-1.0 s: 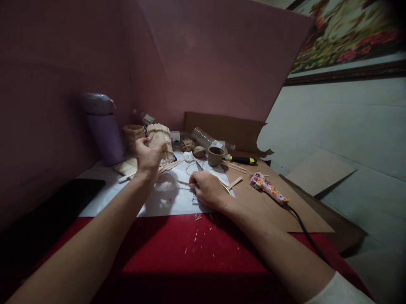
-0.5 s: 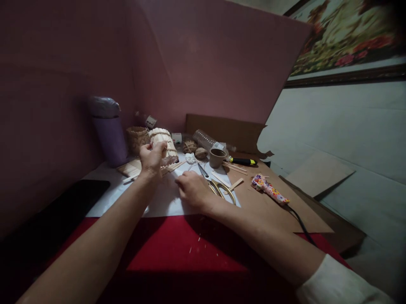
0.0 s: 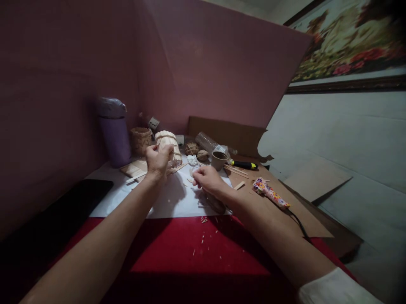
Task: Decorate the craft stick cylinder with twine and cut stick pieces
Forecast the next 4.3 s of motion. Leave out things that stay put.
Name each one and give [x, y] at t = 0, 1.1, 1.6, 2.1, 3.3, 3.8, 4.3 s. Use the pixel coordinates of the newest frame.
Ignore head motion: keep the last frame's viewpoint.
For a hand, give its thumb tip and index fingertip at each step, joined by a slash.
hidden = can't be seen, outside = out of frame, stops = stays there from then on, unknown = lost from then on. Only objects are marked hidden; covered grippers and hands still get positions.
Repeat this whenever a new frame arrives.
craft stick cylinder tied with twine: [169, 149] [185, 139] stops
gold-handled scissors: [214, 199] [211, 184] [227, 178] [214, 168] [207, 173] stops
small cut craft stick piece: [192, 174] [198, 156] [173, 140] [187, 145] [195, 154] stops
left hand: [173, 147]/[163, 145] [199, 151]/[197, 158] [176, 144]/[172, 144] [189, 149]/[186, 151] [201, 150]/[192, 158] [201, 152]/[193, 160] [205, 151]/[195, 160]
right hand: [192, 176]/[191, 183] [215, 192]/[216, 189] [218, 183]/[223, 191] [211, 168]/[209, 177] [209, 178]/[198, 183] stops

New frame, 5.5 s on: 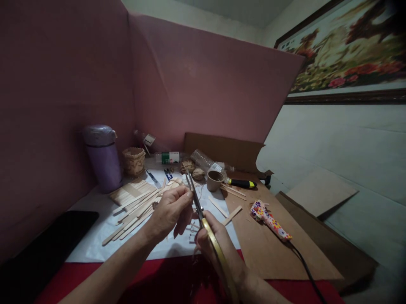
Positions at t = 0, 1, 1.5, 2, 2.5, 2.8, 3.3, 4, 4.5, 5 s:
gold-handled scissors: [201, 215] [200, 218] [202, 214] [202, 215] [206, 214] [213, 215] [213, 218] [209, 218] [211, 218] [222, 204]
small cut craft stick piece: [192, 193] [191, 190] [191, 188] [196, 197] [200, 200] [194, 192] [194, 187] [196, 196] stops
left hand: [197, 189]/[191, 206] [192, 189]/[196, 185] [183, 185]/[192, 186] [201, 193]/[194, 209] [204, 198]/[199, 212] [197, 193]/[194, 208] [197, 192]/[193, 206] [198, 195]/[195, 210] [196, 192]/[189, 207] [198, 198]/[192, 210]
right hand: [197, 224]/[191, 221] [186, 233]/[194, 228] [187, 221]/[196, 223] [187, 232]/[197, 225] [192, 232]/[198, 225] [211, 215]/[197, 224] [216, 219]/[196, 222] [212, 225]/[201, 231] [214, 224]/[198, 224] [211, 211]/[212, 204]

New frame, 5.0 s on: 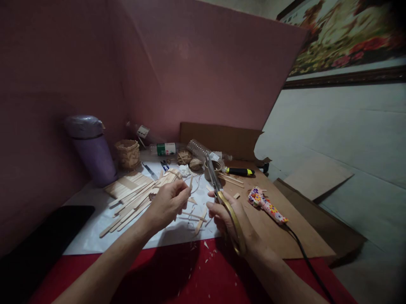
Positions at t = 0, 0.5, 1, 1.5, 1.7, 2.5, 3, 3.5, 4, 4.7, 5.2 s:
gold-handled scissors: [218, 193] [226, 189] [233, 188] [234, 186] [228, 188] [221, 193] [228, 193] [227, 191] [208, 209] [204, 210] [204, 213]
small cut craft stick piece: [191, 183] [193, 196] [193, 188] [198, 193] [203, 207] [203, 206] [204, 203] [206, 201] [191, 176] [191, 181] [192, 183]
left hand: [194, 188]/[187, 200] [189, 202]/[186, 211] [193, 194]/[189, 205] [202, 195]/[195, 206] [206, 206]/[198, 217] [206, 200]/[201, 204] [206, 200]/[200, 208] [207, 204]/[200, 214] [193, 183]/[189, 194] [194, 182]/[188, 196] [194, 184]/[189, 197]
right hand: [207, 200]/[209, 193] [215, 196]/[216, 189] [222, 185]/[221, 187] [222, 188]/[222, 181] [213, 195]/[216, 184] [207, 204]/[208, 194] [210, 200]/[216, 189] [217, 193]/[213, 189] [215, 213]/[195, 208] [205, 217]/[190, 213] [203, 219]/[196, 220]

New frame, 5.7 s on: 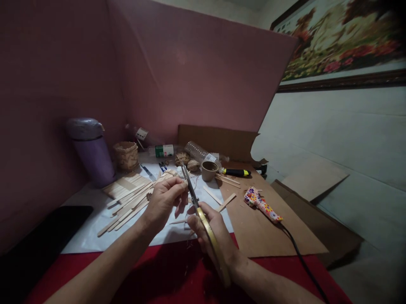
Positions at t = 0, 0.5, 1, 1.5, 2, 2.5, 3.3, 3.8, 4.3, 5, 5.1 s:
gold-handled scissors: [198, 209] [209, 201] [220, 196] [223, 194] [222, 195] [220, 196] [223, 195] [223, 195] [223, 196] [220, 199] [221, 198]
small cut craft stick piece: [187, 183] [192, 190] [201, 205] [186, 259] [188, 262] [197, 207] [203, 208] stops
left hand: [190, 183]/[185, 193] [195, 189]/[192, 197] [203, 202]/[200, 214] [198, 206]/[194, 212] [183, 264]/[184, 265] [202, 206]/[194, 198] [207, 207]/[199, 214] [207, 207]/[200, 214] [204, 199]/[199, 206] [207, 207]/[204, 208] [205, 202]/[201, 206]
right hand: [185, 214]/[188, 217] [193, 206]/[199, 199] [201, 201]/[210, 193] [206, 199]/[213, 190] [206, 198]/[213, 191] [200, 205]/[209, 194] [204, 202]/[213, 192] [205, 202]/[214, 192] [203, 202]/[212, 192] [204, 206]/[206, 196] [204, 205]/[206, 196]

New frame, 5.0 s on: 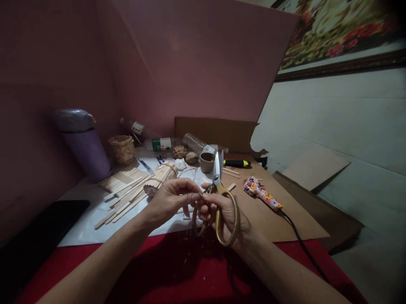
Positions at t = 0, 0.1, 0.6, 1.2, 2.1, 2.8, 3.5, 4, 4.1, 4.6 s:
gold-handled scissors: [218, 187] [218, 186] [220, 184] [223, 184] [199, 199] [197, 201] [197, 202] [194, 200] stops
small cut craft stick piece: [201, 195] [199, 193] [198, 196] [199, 192] [186, 173] [181, 173] [180, 174] [179, 175] [179, 174] [179, 172]
left hand: [204, 194]/[202, 196] [202, 190]/[198, 195] [203, 192]/[197, 198] [204, 192]/[198, 198] [190, 176]/[184, 177] [188, 173]/[173, 169] [188, 174]/[171, 169] [187, 173]/[169, 169] [189, 173]/[169, 168] [186, 171]/[168, 168]
right hand: [202, 194]/[204, 186] [201, 194]/[204, 185] [198, 194]/[207, 183] [200, 191]/[210, 181] [205, 198]/[191, 211] [203, 201]/[190, 213] [200, 203]/[191, 220] [193, 203]/[186, 211] [191, 204]/[186, 210] [185, 205]/[184, 209]

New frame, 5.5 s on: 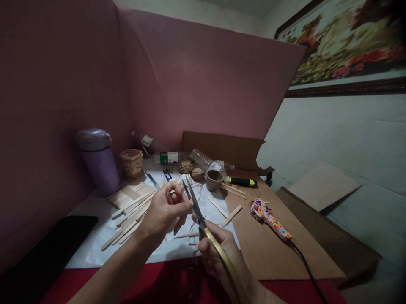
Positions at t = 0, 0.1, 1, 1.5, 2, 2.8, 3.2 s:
gold-handled scissors: [204, 227] [203, 227] [216, 220] [228, 213] [231, 210] stops
small cut craft stick piece: [192, 203] [191, 202] [191, 199] [206, 219] [209, 220] [210, 221] [211, 224]
left hand: [198, 202]/[179, 195] [197, 202]/[179, 195] [195, 197]/[190, 198] [212, 214]/[206, 219] [216, 219]/[208, 226] [214, 219]/[208, 227] [216, 224]/[208, 230]
right hand: [197, 240]/[190, 239] [196, 240]/[193, 240] [204, 222]/[202, 215] [208, 217]/[213, 206] [212, 215]/[216, 204] [215, 214]/[219, 201] [212, 217]/[217, 206]

